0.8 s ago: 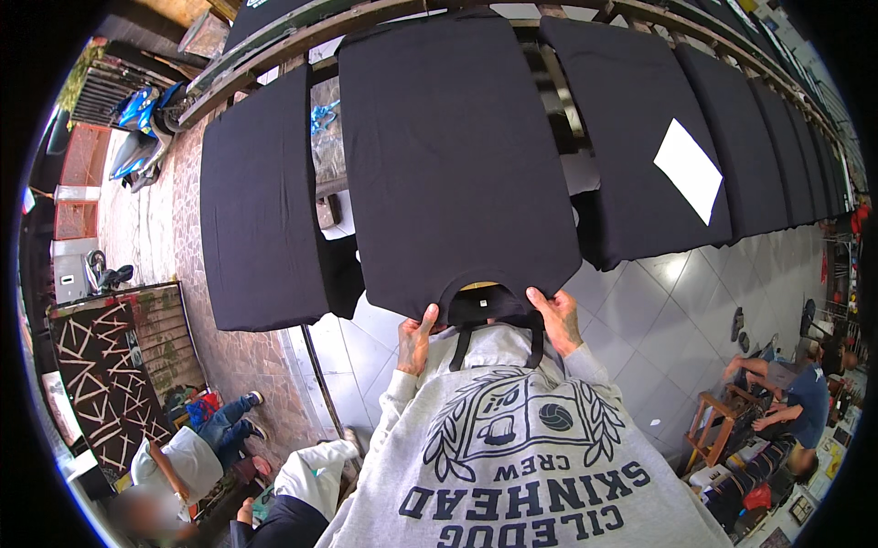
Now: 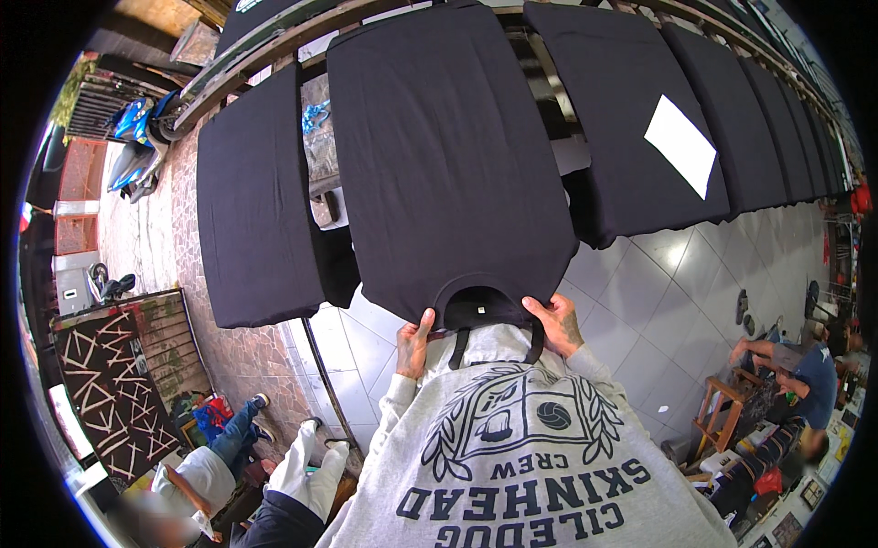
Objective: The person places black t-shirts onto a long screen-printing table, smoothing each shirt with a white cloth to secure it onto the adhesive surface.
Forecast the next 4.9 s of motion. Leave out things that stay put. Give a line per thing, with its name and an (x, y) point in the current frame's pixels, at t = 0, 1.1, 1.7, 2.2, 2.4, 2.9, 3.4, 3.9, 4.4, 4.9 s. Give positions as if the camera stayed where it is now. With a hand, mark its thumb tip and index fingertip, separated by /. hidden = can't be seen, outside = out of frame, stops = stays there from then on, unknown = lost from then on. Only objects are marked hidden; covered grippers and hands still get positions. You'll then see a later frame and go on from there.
black t-shirt: (447, 164) (449, 162) (458, 147) (443, 157) (442, 157) (447, 157) (449, 150) (449, 151) (440, 152) (450, 152)
left hand: (431, 310)/(438, 322) (439, 311)/(443, 326) (394, 281)/(399, 274) (355, 284)/(370, 274) (348, 282)/(359, 274) (339, 285)/(343, 275) (337, 293)/(345, 282) (337, 292)/(346, 283) (367, 286)/(375, 279) (410, 298)/(403, 289)
right hand: (529, 301)/(527, 300) (530, 304)/(532, 302) (531, 266)/(534, 254) (585, 224)/(572, 222) (601, 238)/(596, 229) (610, 247)/(607, 243) (618, 229)/(614, 224) (617, 233)/(614, 229) (581, 252)/(577, 243) (523, 273)/(529, 255)

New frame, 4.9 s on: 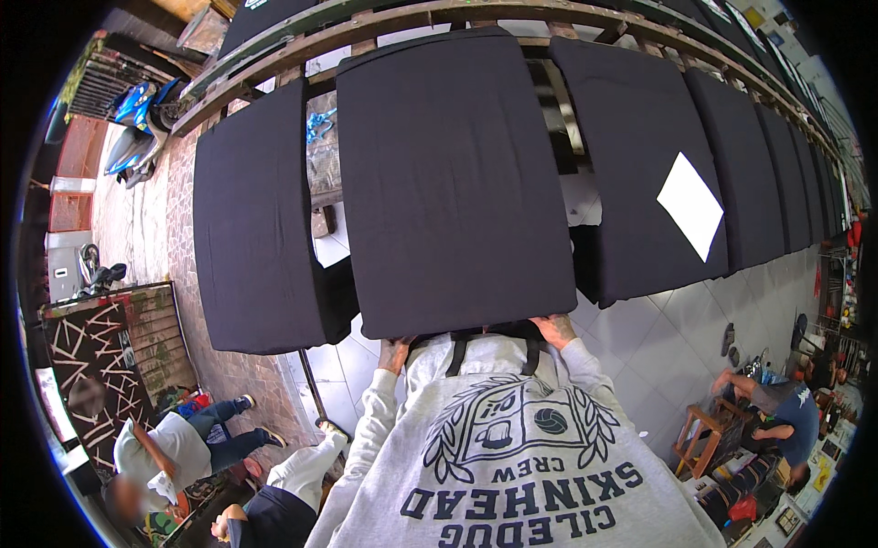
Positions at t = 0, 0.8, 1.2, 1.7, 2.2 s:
black t-shirt: (454, 185) (448, 188) (443, 168) stops
left hand: (407, 334)/(399, 323) (418, 336)/(405, 324) (352, 343)/(361, 353) (339, 67)/(336, 67) (347, 58)/(331, 77)
right hand: (519, 319)/(526, 300) (525, 326)/(523, 314) (581, 312)/(579, 314) (508, 45)/(510, 41) (510, 34)/(526, 50)

